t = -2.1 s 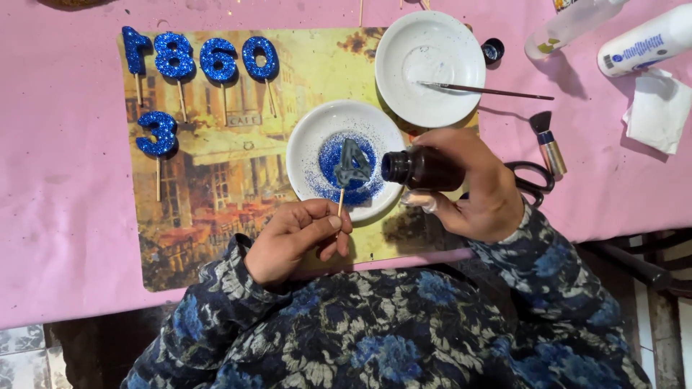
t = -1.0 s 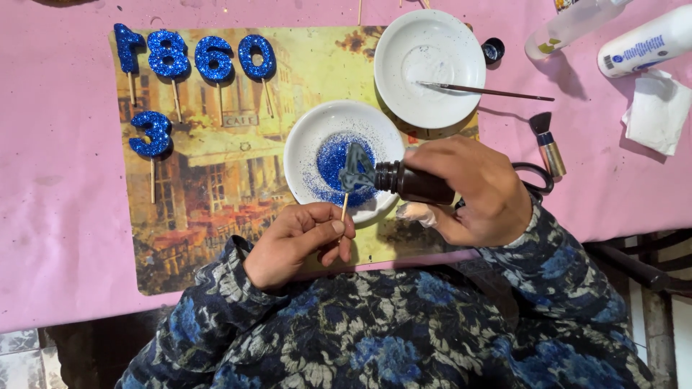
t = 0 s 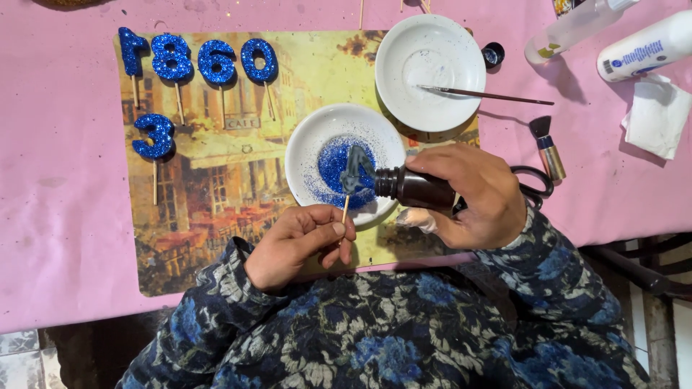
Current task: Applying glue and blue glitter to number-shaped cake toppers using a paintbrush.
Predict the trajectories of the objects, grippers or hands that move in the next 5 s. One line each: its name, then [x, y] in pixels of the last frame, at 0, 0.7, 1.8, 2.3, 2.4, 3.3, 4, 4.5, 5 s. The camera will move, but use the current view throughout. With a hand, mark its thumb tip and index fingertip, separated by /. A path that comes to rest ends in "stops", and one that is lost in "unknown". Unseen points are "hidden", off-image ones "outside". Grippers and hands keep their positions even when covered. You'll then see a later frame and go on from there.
dark brown glitter bottle: [416, 189] [409, 196] [410, 186] [406, 183] [406, 179] [411, 172] [413, 171] [417, 158] [413, 153]
right hand: [413, 212]/[414, 163] [409, 212]/[409, 170] [405, 219]/[428, 141] [405, 203]/[409, 155] [404, 210]/[415, 146] [403, 199]/[416, 141] [406, 198]/[418, 147] [402, 182]/[417, 133] [400, 177]/[418, 124]

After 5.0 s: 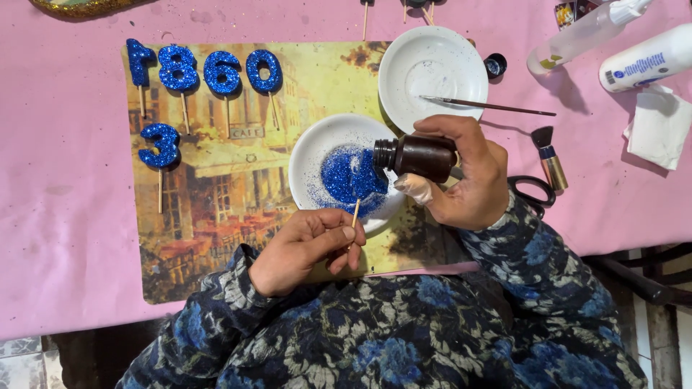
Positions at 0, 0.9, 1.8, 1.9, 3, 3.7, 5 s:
number 4 cake topper on a stick: [364, 177] [362, 176] [361, 175] [360, 175] [360, 175] [343, 173] [357, 181]
dark brown glitter bottle: [417, 156] [421, 161] [429, 177] [429, 180] [425, 186] [443, 194] [419, 187]
left hand: [354, 232]/[366, 241] [349, 230]/[363, 240] [348, 228]/[361, 237] [348, 228]/[361, 235] [348, 228]/[361, 235] [335, 226]/[348, 236] [346, 235]/[359, 249]
right hand: [404, 179]/[422, 127] [405, 183]/[423, 129] [419, 200]/[433, 151] [419, 201]/[431, 155] [415, 208]/[428, 159] [435, 227]/[460, 181] [409, 212]/[416, 163]

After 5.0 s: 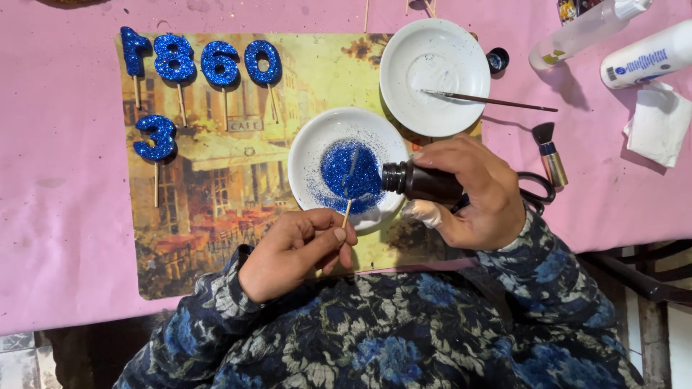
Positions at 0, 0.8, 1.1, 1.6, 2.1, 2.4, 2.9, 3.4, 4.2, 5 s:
number 4 cake topper on a stick: [358, 176] [350, 172] [344, 170] [350, 165] [351, 164] [352, 168] [353, 164] [363, 169] stops
dark brown glitter bottle: [424, 183] [435, 187] [449, 184] [621, 137] [627, 128] [634, 137] stops
black-handled scissors: [529, 189] [529, 189] [529, 189] [529, 189] [529, 189] [509, 189] [509, 206] [427, 247] [429, 247] [424, 241]
left hand: [346, 231]/[359, 245] [341, 230]/[354, 232] [336, 222]/[346, 227] [334, 216]/[351, 225] [333, 214]/[349, 226] [331, 215]/[347, 229] [338, 217]/[351, 225] [351, 219]/[357, 228] [348, 221]/[356, 232] [348, 223]/[354, 235]
right hand: [412, 207]/[419, 158] [420, 217]/[436, 159] [457, 217]/[452, 156] [598, 153]/[667, 114] [601, 129]/[671, 118] [505, 199]/[524, 167] [505, 217]/[517, 196] [426, 241]/[417, 224] [421, 239]/[410, 220] [421, 236]/[409, 219]

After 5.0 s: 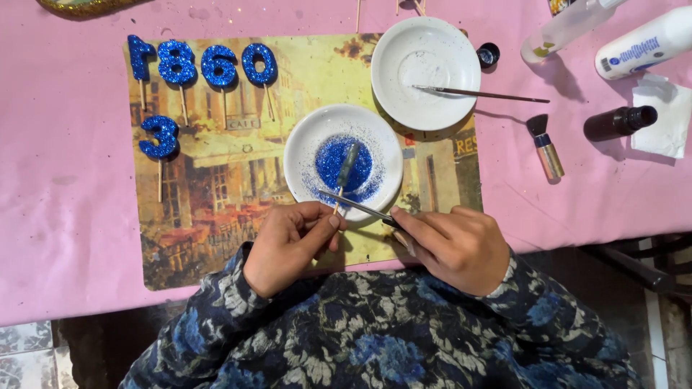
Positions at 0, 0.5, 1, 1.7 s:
black-handled scissors: [387, 219] [466, 206] [489, 194] [453, 188]
right hand: [409, 230]/[396, 213] [470, 219]/[469, 197] [484, 206]/[492, 181] [459, 195]/[460, 164]

